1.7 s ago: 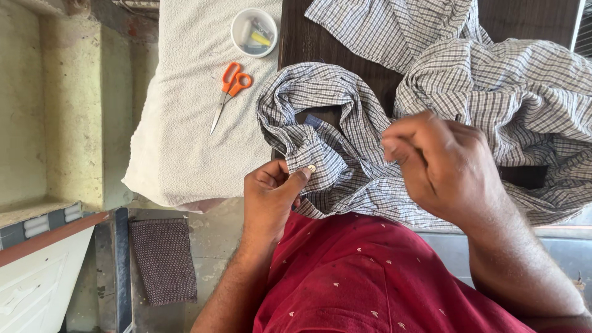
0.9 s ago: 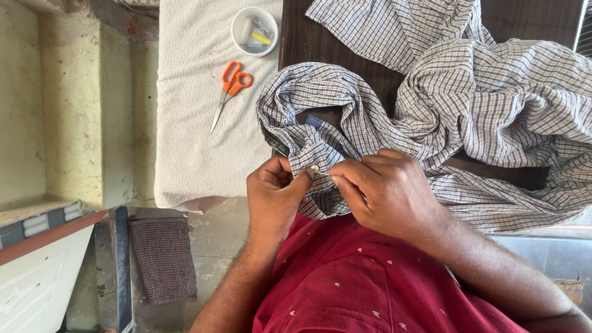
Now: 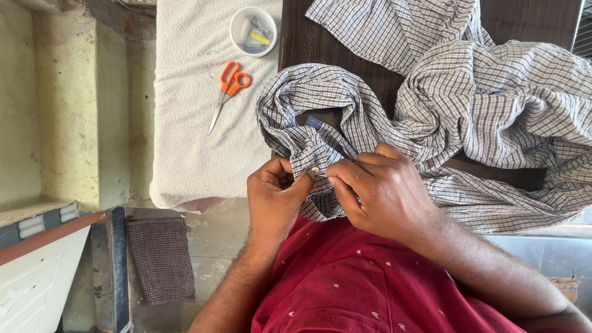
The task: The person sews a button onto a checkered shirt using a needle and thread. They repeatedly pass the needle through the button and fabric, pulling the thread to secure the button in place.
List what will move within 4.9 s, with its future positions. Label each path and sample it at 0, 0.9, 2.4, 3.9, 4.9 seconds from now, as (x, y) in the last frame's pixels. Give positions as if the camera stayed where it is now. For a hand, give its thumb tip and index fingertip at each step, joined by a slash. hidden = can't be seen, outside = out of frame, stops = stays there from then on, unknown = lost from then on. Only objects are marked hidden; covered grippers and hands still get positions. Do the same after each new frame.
small cream button: (314, 171) hidden (317, 166) (330, 170) (336, 175)
left hand: (309, 174)/(306, 176) (310, 171)/(303, 181) (311, 169)/(310, 173) (313, 171)/(331, 157) (332, 176)/(330, 173)
right hand: (334, 179)/(336, 176) (332, 179)/(332, 179) (344, 176)/(334, 170) (341, 178)/(346, 175) (349, 180)/(348, 160)

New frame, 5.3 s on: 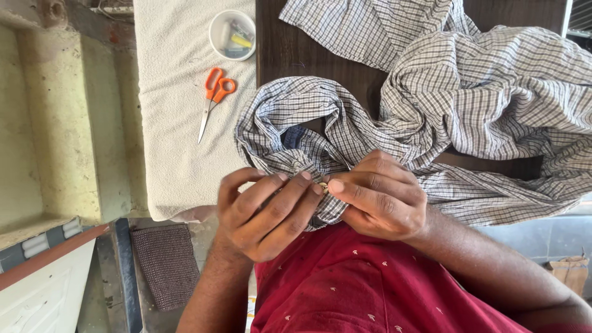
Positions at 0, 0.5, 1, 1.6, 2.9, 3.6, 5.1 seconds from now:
checkered shirt: (407, 125) (422, 116) (425, 116) (420, 117) (424, 113) (416, 126) (408, 128)
small cream button: (324, 187) (315, 175) (304, 161) (302, 163) hidden hidden (311, 180)
left hand: (321, 198)/(318, 191) (310, 168)/(306, 163) (298, 152)/(293, 159) (274, 163)/(289, 155) (300, 154)/(304, 145) (279, 117)/(279, 117) (293, 171)/(306, 171)
right hand: (342, 186)/(336, 182) (332, 158)/(320, 154) (335, 171)/(313, 131) (334, 172)/(302, 136) (324, 172)/(317, 164) (347, 203)/(340, 217) (324, 174)/(322, 170)

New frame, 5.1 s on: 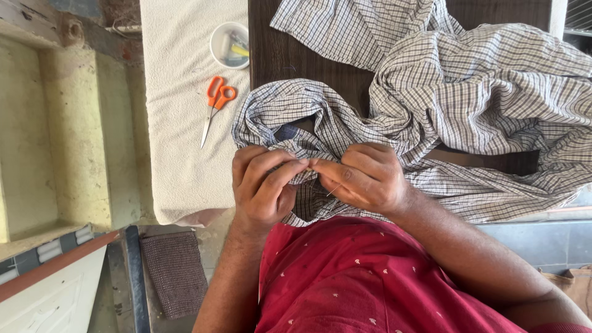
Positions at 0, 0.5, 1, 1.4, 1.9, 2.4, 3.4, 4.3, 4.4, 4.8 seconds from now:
left hand: (292, 163)/(303, 161) (301, 163)/(298, 151) (301, 147)/(301, 149) (304, 145)/(303, 146) (306, 145)/(302, 148) (307, 143)/(299, 142) (309, 147)/(300, 139) (311, 146)/(304, 138) stops
right hand: (321, 166)/(319, 160) (324, 152)/(332, 137) (343, 145)/(336, 141) (342, 151)/(329, 135) (344, 151)/(332, 136) (332, 154)/(333, 144) (328, 155)/(332, 147) (328, 150)/(331, 142) (326, 147)/(330, 142) (338, 169)/(324, 138)

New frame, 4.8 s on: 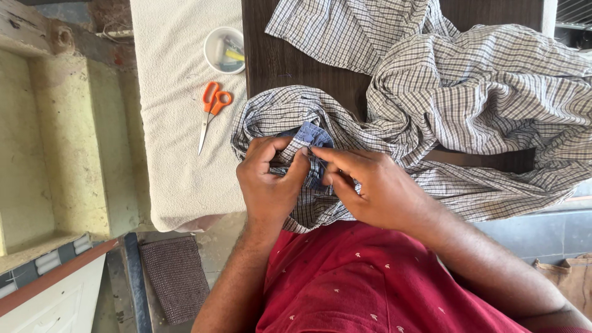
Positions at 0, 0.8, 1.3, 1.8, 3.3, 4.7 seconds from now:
checkered shirt: (394, 121) (393, 120) (390, 123) (389, 125) (385, 118) (371, 116)
small cream button: hidden (325, 165) (322, 169) (311, 166) (300, 171) (286, 183)
left hand: (301, 153)/(295, 144) (326, 175)/(317, 172) (327, 180)/(320, 174) (315, 172)/(305, 169) (297, 165)/(292, 171) (292, 178)/(282, 178)
right hand: (331, 179)/(316, 148) (342, 175)/(345, 179) (344, 174)/(337, 172) (356, 201)/(349, 188) (308, 155)/(309, 156) (296, 169)/(297, 164)

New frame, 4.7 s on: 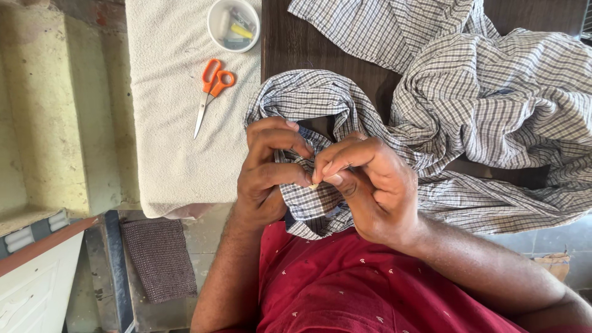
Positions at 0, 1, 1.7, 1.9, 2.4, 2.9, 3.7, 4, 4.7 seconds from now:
checkered shirt: (421, 122) (412, 132) (423, 120) (423, 123) (424, 122) (423, 126) (425, 118) (423, 131) (423, 131)
sewing needle with thread: (314, 168) (513, 43) hidden hidden hidden hidden hidden (321, 180) (323, 179)
left hand: (318, 179)/(309, 179) (307, 171)/(307, 173) (290, 169)/(307, 171) (303, 171)/(305, 169) (288, 159)/(273, 154) (288, 178)/(290, 203) (297, 176)/(305, 182) (296, 177)/(304, 191) (309, 186)/(306, 193)
right hand: (329, 172)/(333, 168) (489, 54)/(486, 51) (354, 168)/(354, 150) (310, 208)/(316, 175) (317, 191)/(317, 183) (322, 189)/(315, 183) (382, 163)/(379, 145) (347, 193)/(338, 179) (347, 191)/(336, 178)

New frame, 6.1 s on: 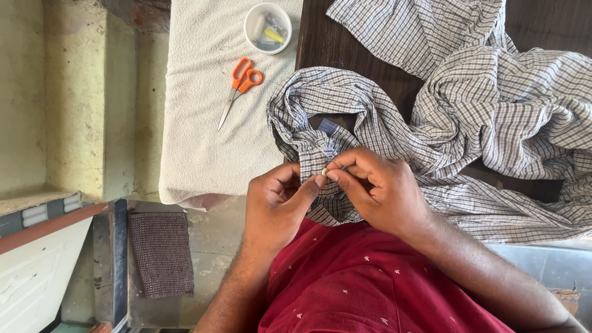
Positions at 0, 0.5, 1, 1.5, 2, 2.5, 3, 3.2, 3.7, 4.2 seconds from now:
checkered shirt: (438, 130) (438, 130) (432, 127) (438, 128) (439, 128) (443, 124) (447, 118) (443, 116) (480, 123) (531, 145)
small cream button: (325, 172) (318, 172) (303, 161) (310, 162) (313, 163) (316, 160) (319, 157) (320, 155) (340, 149) (388, 174)
sewing needle with thread: (329, 170) (324, 170) (323, 167) (322, 164) (320, 167) (325, 162) (329, 158) (331, 156) (361, 154) (410, 182)
left hand: (319, 179)/(319, 185) (315, 178)/(316, 176) (300, 162)/(298, 161) (305, 165)/(303, 162) (309, 168)/(305, 165) (312, 165)/(308, 158) (313, 161)/(310, 158) (315, 157)/(309, 157) (336, 154)/(329, 148) (381, 182)/(373, 174)
right hand: (335, 172)/(338, 167) (333, 176)/(331, 168) (371, 179)/(362, 160) (346, 176)/(335, 165) (340, 179)/(333, 165) (344, 178)/(335, 163) (344, 164)/(338, 154) (343, 165)/(346, 157) (375, 171)/(373, 164) (419, 184)/(424, 177)

